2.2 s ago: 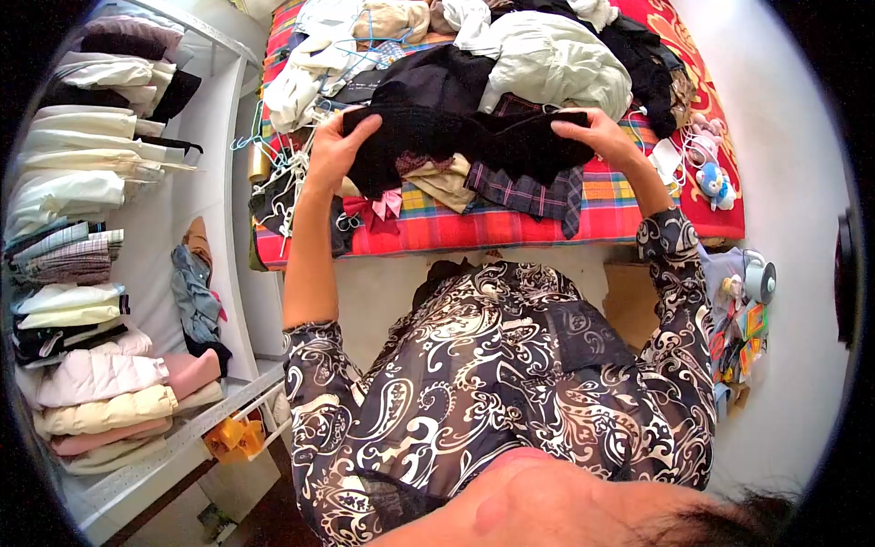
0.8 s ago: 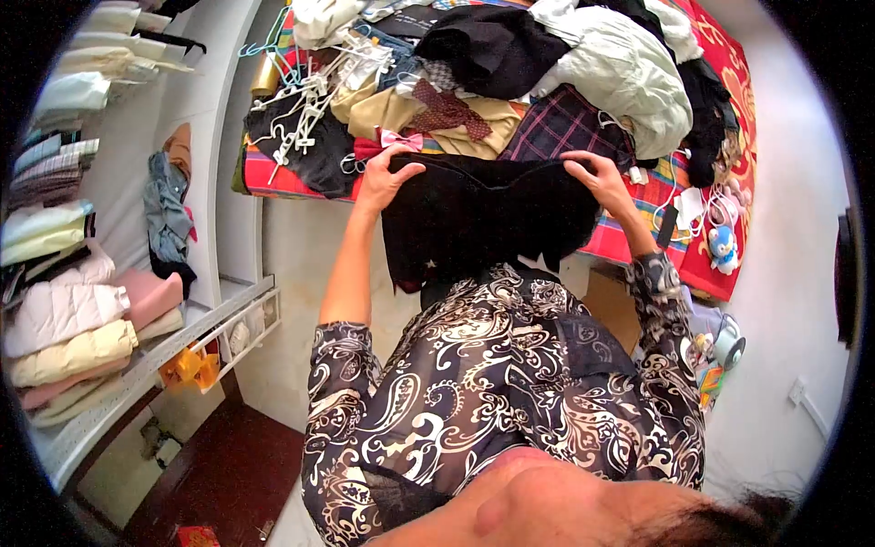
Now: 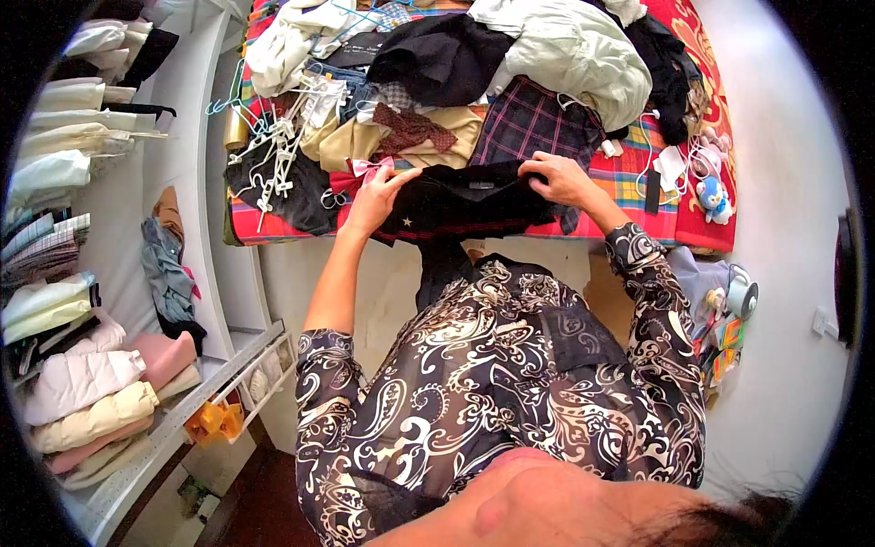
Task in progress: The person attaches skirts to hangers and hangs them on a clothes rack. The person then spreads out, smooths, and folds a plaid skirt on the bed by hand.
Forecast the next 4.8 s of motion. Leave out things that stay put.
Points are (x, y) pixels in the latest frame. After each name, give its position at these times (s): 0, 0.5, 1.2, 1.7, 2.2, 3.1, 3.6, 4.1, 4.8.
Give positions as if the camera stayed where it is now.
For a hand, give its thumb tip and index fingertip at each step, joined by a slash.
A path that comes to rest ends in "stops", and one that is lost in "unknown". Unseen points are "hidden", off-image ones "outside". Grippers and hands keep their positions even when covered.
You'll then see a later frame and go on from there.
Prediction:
black skirt with star and red trim: (468, 205) (476, 212) (482, 191) (487, 172) (488, 173) (457, 166) stops
white clip hanger: hidden hidden hidden hidden hidden (255, 135) (207, 150) (321, 140) (438, 191)
left hand: (400, 188)/(414, 173) (403, 211)/(401, 202) (425, 139)/(421, 133) (426, 114)/(429, 113) (423, 119)/(426, 113) (285, 122)/(276, 125) (239, 142)/(230, 134) (277, 187)/(280, 169) (342, 195)/(359, 179)
right hand: (530, 180)/(527, 173) (549, 197)/(563, 194) (548, 136)/(553, 126) (539, 112)/(546, 113) (537, 107)/(539, 103) (482, 174)/(479, 168) (493, 191)/(489, 184) (413, 131)/(414, 90) (455, 137)/(451, 160)

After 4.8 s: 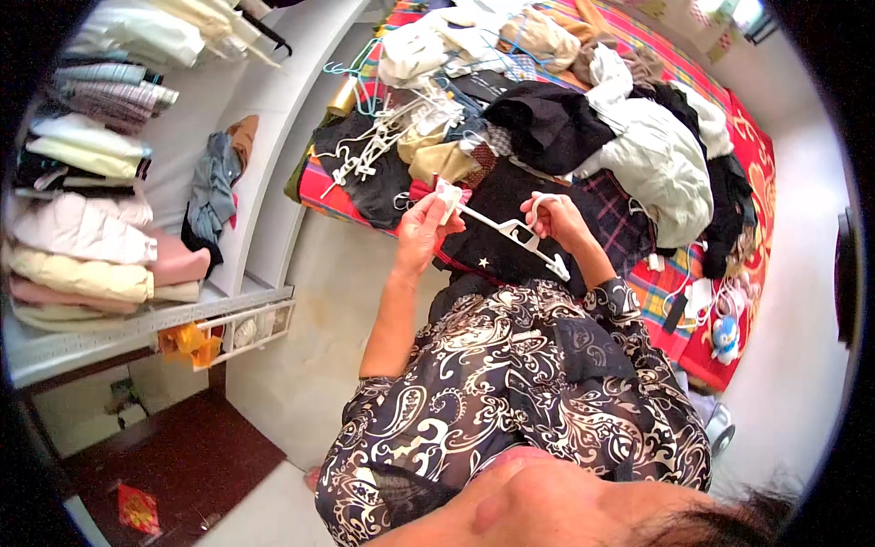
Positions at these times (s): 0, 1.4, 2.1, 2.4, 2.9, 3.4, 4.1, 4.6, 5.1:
white clip hanger: (509, 230) (571, 158) (560, 224) (557, 222) (555, 230) (556, 237) (554, 234) (551, 223) (557, 213)
left hand: (436, 198)/(453, 192) (567, 228)/(558, 191) (529, 220)/(535, 215) (502, 206)/(506, 202) (497, 232)/(508, 211) (510, 224)/(510, 229) (508, 218)/(507, 228) (491, 196)/(492, 193) (482, 176)/(479, 167)
right hand: (537, 194)/(526, 210) (584, 165)/(569, 178) (569, 210)/(567, 222) (567, 210)/(566, 223) (567, 214)/(562, 232) (569, 225)/(571, 231) (525, 226)/(528, 225) (514, 200)/(513, 199) (524, 190)/(527, 190)

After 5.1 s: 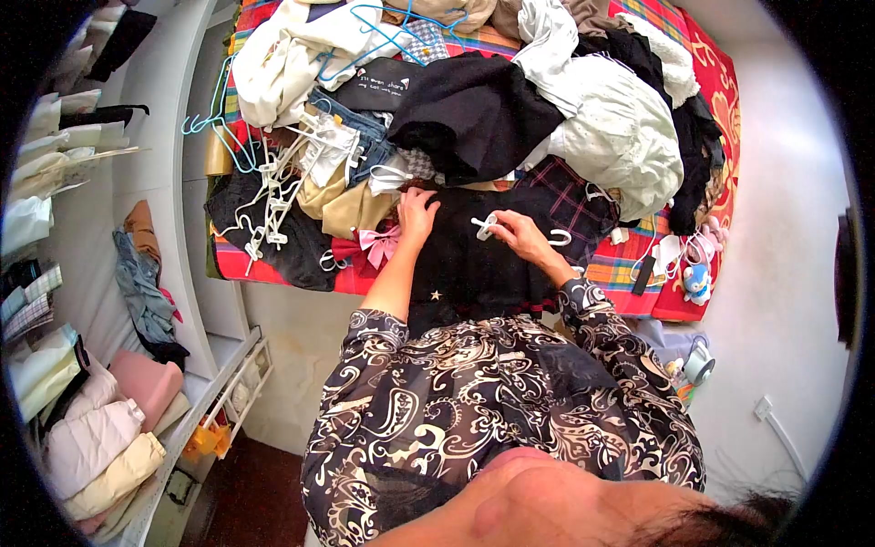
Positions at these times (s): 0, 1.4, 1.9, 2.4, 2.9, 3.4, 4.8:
black skirt with star and red trim: (476, 254) (491, 255) (491, 246) (498, 242) (495, 242) (513, 247) (518, 244)
white clip hanger: (530, 246) (510, 202) (500, 192) (494, 184) (492, 183) (506, 187) (515, 176)
left hand: (438, 204)/(432, 193) (455, 224)/(452, 218) (447, 213)/(443, 210) (442, 202)/(442, 193) (427, 193)/(426, 187) (556, 220)/(566, 198) (557, 195)/(558, 188)
right hand: (492, 228)/(494, 222) (469, 210)/(463, 199) (509, 213)/(507, 203) (545, 200)/(549, 190) (554, 200)/(553, 195) (560, 208)/(559, 198) (556, 221)/(555, 217)

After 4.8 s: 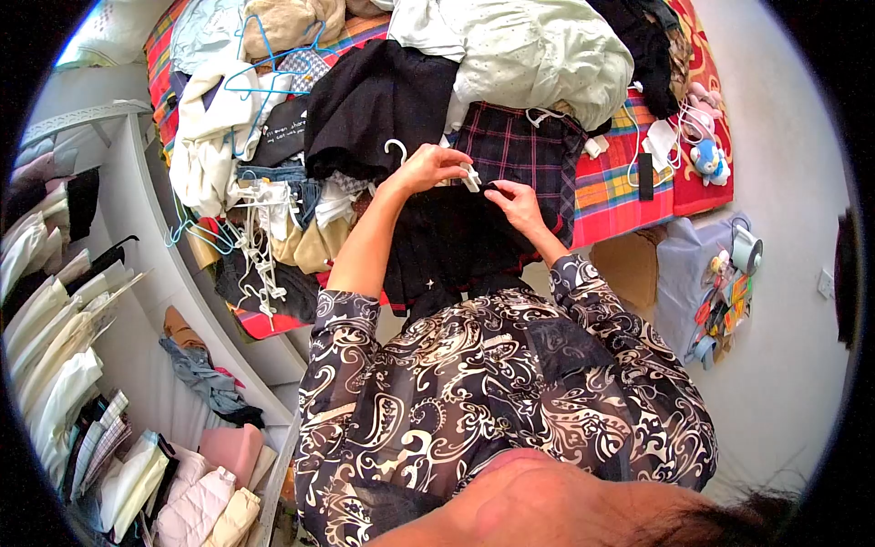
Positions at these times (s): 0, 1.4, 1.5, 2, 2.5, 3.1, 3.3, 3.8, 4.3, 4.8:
black skirt with star and red trim: (451, 242) (457, 239) (459, 236) (460, 225) (467, 239) (498, 241) (499, 225) (489, 229) stops
white clip hanger: (417, 175) (420, 183) (418, 176) (422, 167) (450, 188) (505, 183) (509, 160) (512, 150) stops
pink bow: (344, 269) (344, 269) (344, 269) (344, 269) (344, 269) (344, 269) (357, 260) (366, 256) (413, 265) (418, 247)
dark red bow with white strap: (328, 284) (328, 284) (328, 284) (328, 284) (328, 284) (328, 284) (328, 284) (328, 284) (328, 284) (352, 275)
left hand: (466, 174)/(469, 163) (471, 174)/(473, 163) (469, 170)/(471, 147) (372, 226)/(367, 217) (393, 244)/(377, 234) (391, 269)/(387, 264) (353, 257)/(343, 260) (356, 256)/(352, 260) (352, 277)/(343, 277) (343, 274)/(343, 278)
right hand: (488, 194)/(489, 187) (490, 184)/(492, 177) (488, 174)/(490, 167) (465, 159)/(463, 141) (497, 203)/(497, 198) (553, 209)/(552, 204) (547, 184)/(548, 179) (470, 203)/(461, 188) (408, 267)/(408, 266) (417, 255)/(417, 253)

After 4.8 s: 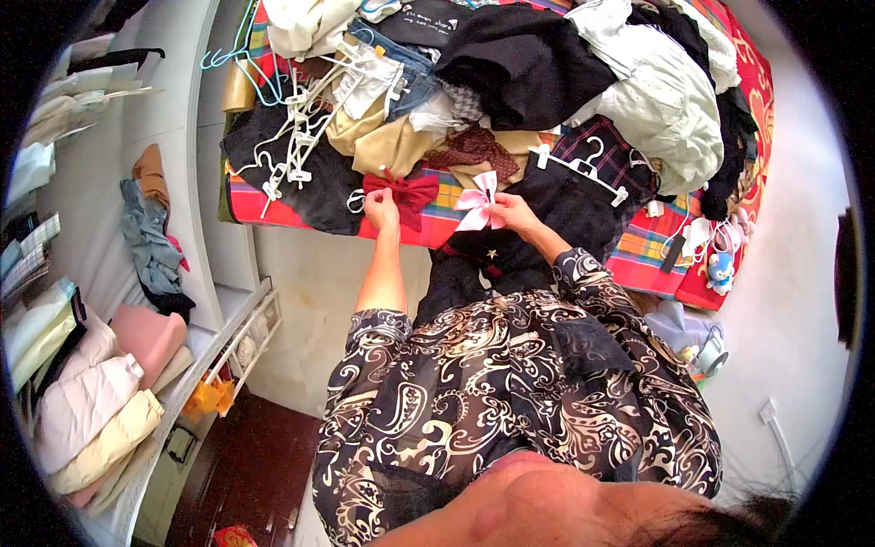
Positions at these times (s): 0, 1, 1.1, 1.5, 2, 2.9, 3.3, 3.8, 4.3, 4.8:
pink bow: (479, 201) (444, 180) stops
dark red bow with white strap: (402, 191) (401, 196) (389, 209) (416, 214) (451, 208) (376, 307) (467, 354) (473, 414) (463, 337) (454, 280)
left hand: (387, 187)/(384, 191) (375, 194)/(379, 193) (366, 211)/(371, 202) (387, 198)/(403, 192) (436, 202)/(434, 199) (403, 284)/(382, 287) (443, 305)/(411, 290) (488, 361)/(483, 332) (420, 300)/(413, 297) (461, 296)/(467, 286)
right hand: (484, 207)/(481, 206) (499, 202)/(496, 204) (504, 208)/(500, 209) (472, 186)/(465, 181) (467, 196)/(463, 193) (518, 206)/(504, 183) (464, 339)/(434, 336) (498, 374)/(483, 373) (483, 311)/(473, 291) (493, 159)/(499, 149)

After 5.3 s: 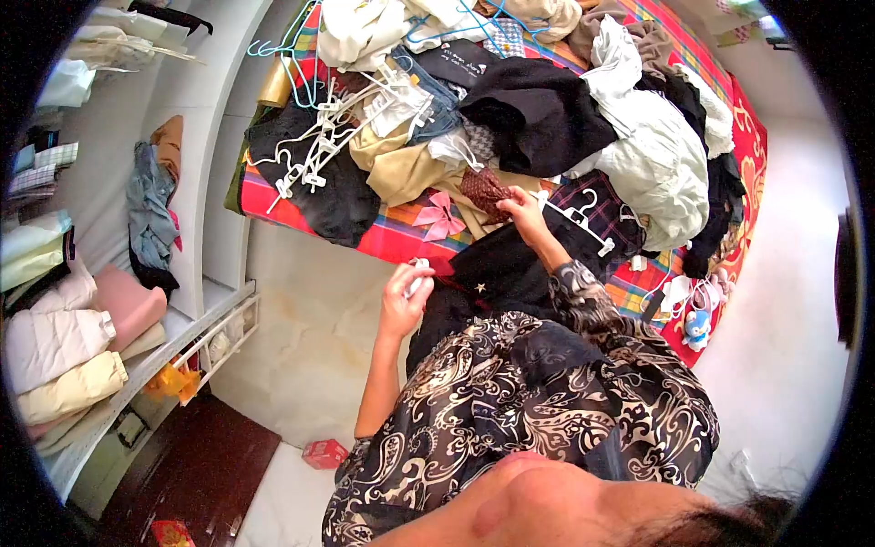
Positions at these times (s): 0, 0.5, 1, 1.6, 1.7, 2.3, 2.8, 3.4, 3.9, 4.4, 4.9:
black skirt with star and red trim: (517, 265) (517, 265) (517, 265) (517, 265) (517, 265) (517, 265) (517, 265) (536, 260) (540, 274) (536, 308) (506, 320)
white clip hanger: (576, 219) (576, 219) (576, 219) (576, 219) (576, 219) (576, 219) (569, 213) (561, 206) (559, 218) (538, 269) (517, 293)
dark red bow with white strap: (427, 271) (465, 295) (437, 295) (409, 318) (418, 318) (496, 297) (616, 263) (620, 256) (607, 291) (562, 368) (521, 360)
brown polka-dot bow: (485, 193) (513, 305) (482, 313) (467, 271) (467, 271) (467, 271) (467, 271) (467, 271) (467, 271) (467, 271) hidden
left hand: (429, 280)/(431, 273) (469, 238)/(499, 255) (410, 247)/(427, 256) (365, 276)/(377, 263) (375, 274)/(390, 263) (443, 252)/(441, 217) (616, 258)/(608, 250) (606, 276)/(596, 278) (582, 338)/(577, 328) (566, 356)/(564, 349) (563, 313)/(565, 307)
right hand: (499, 204)/(497, 192) (529, 310)/(500, 285) (499, 315)/(501, 318) (429, 291)/(409, 239) (415, 293)/(394, 259) (510, 243)/(504, 245) (622, 255)/(606, 254) (594, 237)/(600, 223) (588, 249)/(592, 248) (577, 310)/(580, 307) (562, 338)/(566, 335)

